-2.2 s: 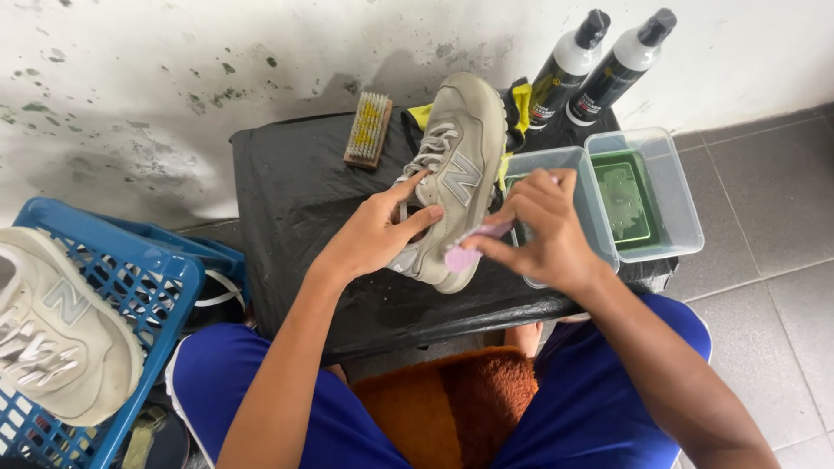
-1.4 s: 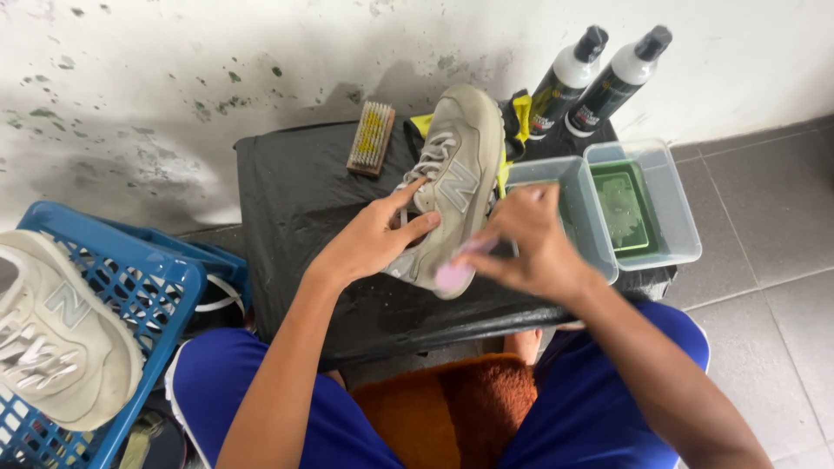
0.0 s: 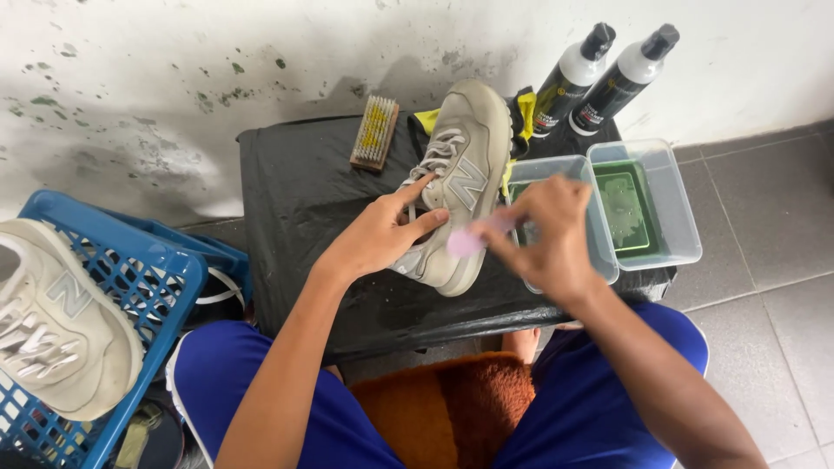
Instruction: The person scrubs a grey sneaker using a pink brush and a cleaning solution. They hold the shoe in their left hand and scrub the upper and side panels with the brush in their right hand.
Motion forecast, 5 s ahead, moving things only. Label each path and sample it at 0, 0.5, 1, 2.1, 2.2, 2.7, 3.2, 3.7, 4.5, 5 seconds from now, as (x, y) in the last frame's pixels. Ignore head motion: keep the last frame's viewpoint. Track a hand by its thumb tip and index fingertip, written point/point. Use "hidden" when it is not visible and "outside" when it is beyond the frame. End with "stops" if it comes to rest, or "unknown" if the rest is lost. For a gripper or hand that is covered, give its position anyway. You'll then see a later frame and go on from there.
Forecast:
pink brush: (485, 232) (477, 242) (480, 246) (483, 241) (498, 220) (461, 278) (468, 261) (466, 261) (474, 246) (453, 272)
right hand: (474, 228)/(507, 219) (465, 256)/(492, 240) (474, 243)/(504, 227) (471, 251)/(502, 236) (482, 228)/(514, 215) (453, 281)/(481, 265) (453, 282)/(479, 259) (458, 264)/(489, 251) (450, 260)/(477, 247) (446, 274)/(468, 256)

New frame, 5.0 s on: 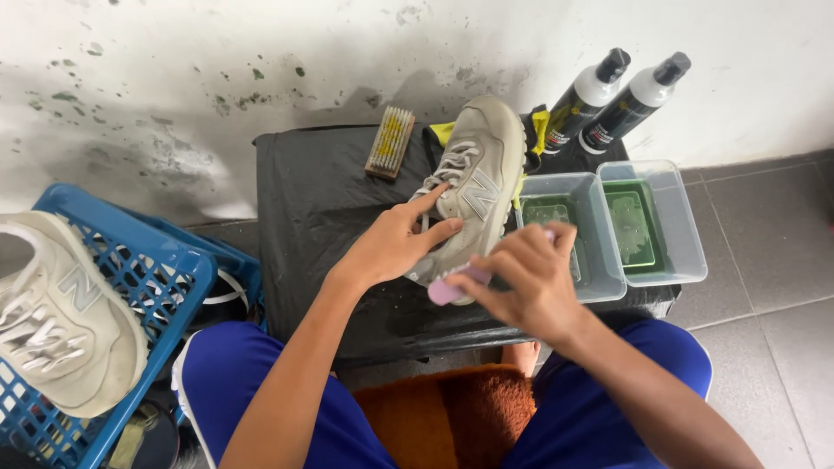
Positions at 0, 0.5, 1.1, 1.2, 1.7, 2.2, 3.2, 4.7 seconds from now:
pink brush: (464, 279) (490, 252) (497, 246) (473, 275) (479, 265) (485, 266) (489, 259) (489, 245)
right hand: (457, 280)/(480, 264) (480, 250)/(510, 242) (487, 246)/(515, 243) (465, 270)/(497, 261) (466, 274)/(494, 267) (482, 256)/(508, 250) (477, 260)/(506, 245) (479, 262)/(508, 240)

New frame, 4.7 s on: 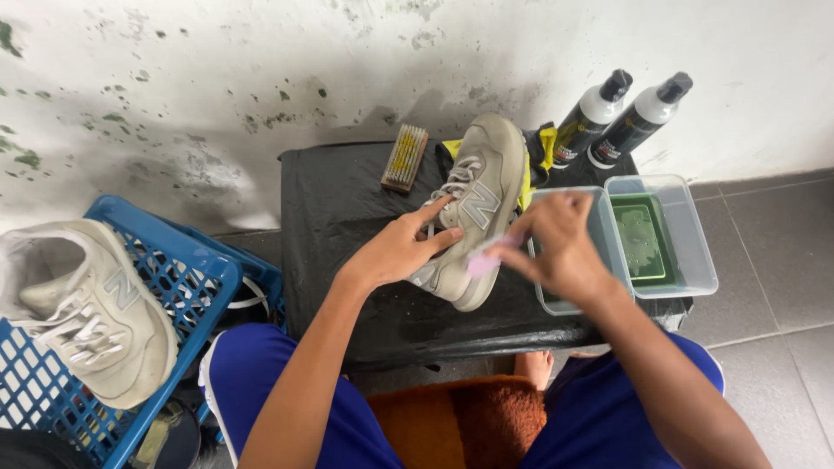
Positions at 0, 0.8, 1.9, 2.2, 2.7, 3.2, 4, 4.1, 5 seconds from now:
pink brush: (496, 253) (500, 250) (465, 292) (487, 272) (573, 215) (577, 223) (481, 288) (477, 296) (473, 300)
right hand: (486, 268)/(515, 247) (491, 250)/(519, 237) (463, 285)/(491, 276) (483, 265)/(515, 260) (576, 212)/(597, 208) (580, 224)/(598, 226) (486, 288)/(506, 285) (490, 286)/(508, 282) (485, 293)/(505, 292)

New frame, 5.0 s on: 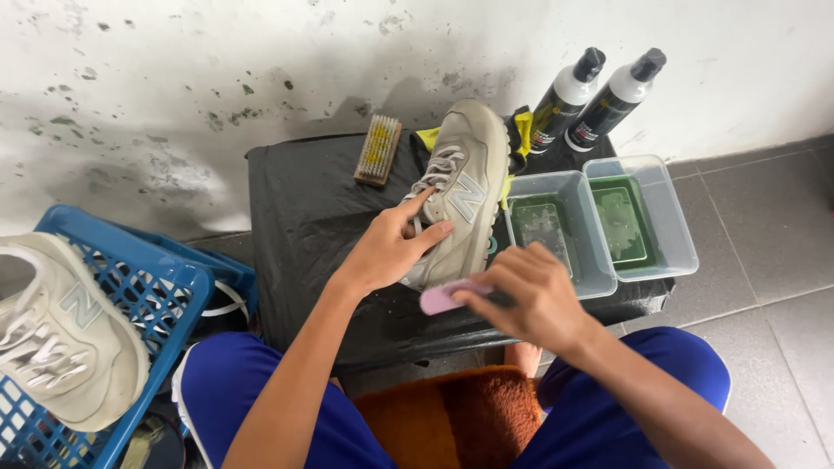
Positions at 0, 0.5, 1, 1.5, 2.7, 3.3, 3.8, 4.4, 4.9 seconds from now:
pink brush: (456, 294) (488, 255) (464, 282) (462, 286) (461, 288) (461, 296) (490, 253) (493, 248) (483, 262)
right hand: (467, 287)/(487, 284) (486, 264)/(502, 262) (472, 280)/(495, 276) (471, 283)/(489, 281) (471, 282)/(492, 279) (469, 292)/(496, 287) (490, 265)/(509, 267) (493, 257)/(513, 263) (491, 266)/(511, 269)

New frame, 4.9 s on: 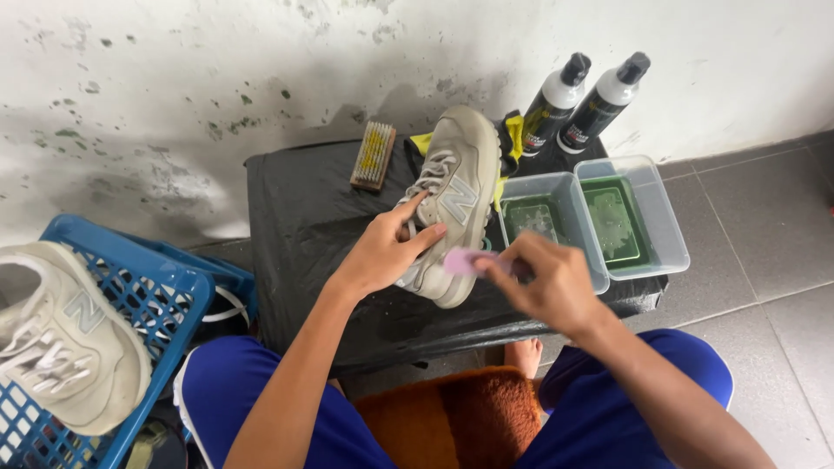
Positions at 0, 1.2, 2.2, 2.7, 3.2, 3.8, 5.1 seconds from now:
grey sneaker: (451, 205) (456, 204) (448, 194) (451, 195) (453, 186) (495, 129) (384, 275)
pink brush: (478, 263) (459, 285) (555, 208) (550, 217) (543, 218) (543, 223) (536, 222)
left hand: (443, 230)/(431, 190) (447, 233)/(432, 193) (412, 237)/(406, 227) (417, 262)/(417, 256) (428, 258)/(435, 185) (482, 203)/(474, 133) (428, 206)/(420, 220)
right hand: (486, 267)/(506, 270) (461, 301)/(493, 300) (568, 206)/(569, 213) (546, 224)/(564, 209) (541, 230)/(557, 213) stops

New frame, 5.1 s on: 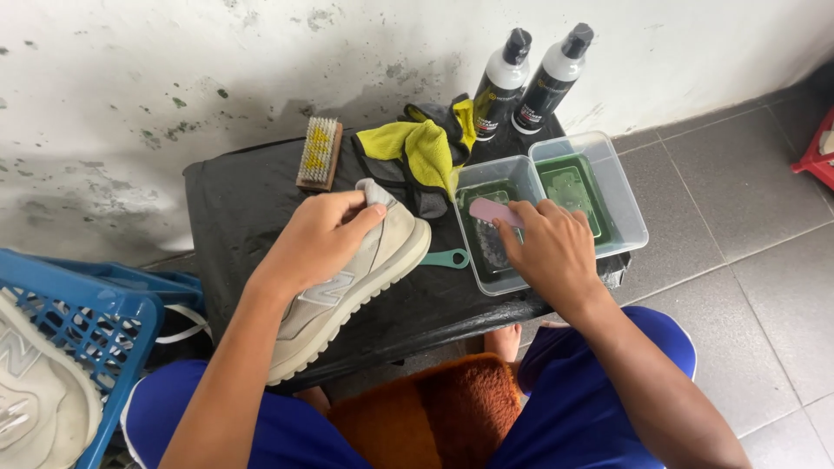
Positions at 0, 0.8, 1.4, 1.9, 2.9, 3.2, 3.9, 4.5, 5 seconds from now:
pink brush: (499, 215) (438, 243) (438, 239) (418, 267) (415, 248) (418, 243) (433, 220) (437, 214) (405, 268)
left hand: (381, 209)/(376, 223) (391, 222)/(387, 243) (390, 218)/(392, 244) (390, 215)/(395, 232) (377, 244)/(382, 256) (371, 233)/(361, 252) (371, 224)/(379, 245) (371, 233)/(393, 245) (373, 230)/(396, 240)
right hand: (499, 222)/(517, 208) (444, 257)/(446, 221) (444, 257)/(454, 223) (429, 268)/(432, 234) (420, 265)/(424, 227) (422, 260)/(428, 225) (429, 251)/(440, 216) (431, 245)/(443, 212) (415, 276)/(417, 245)

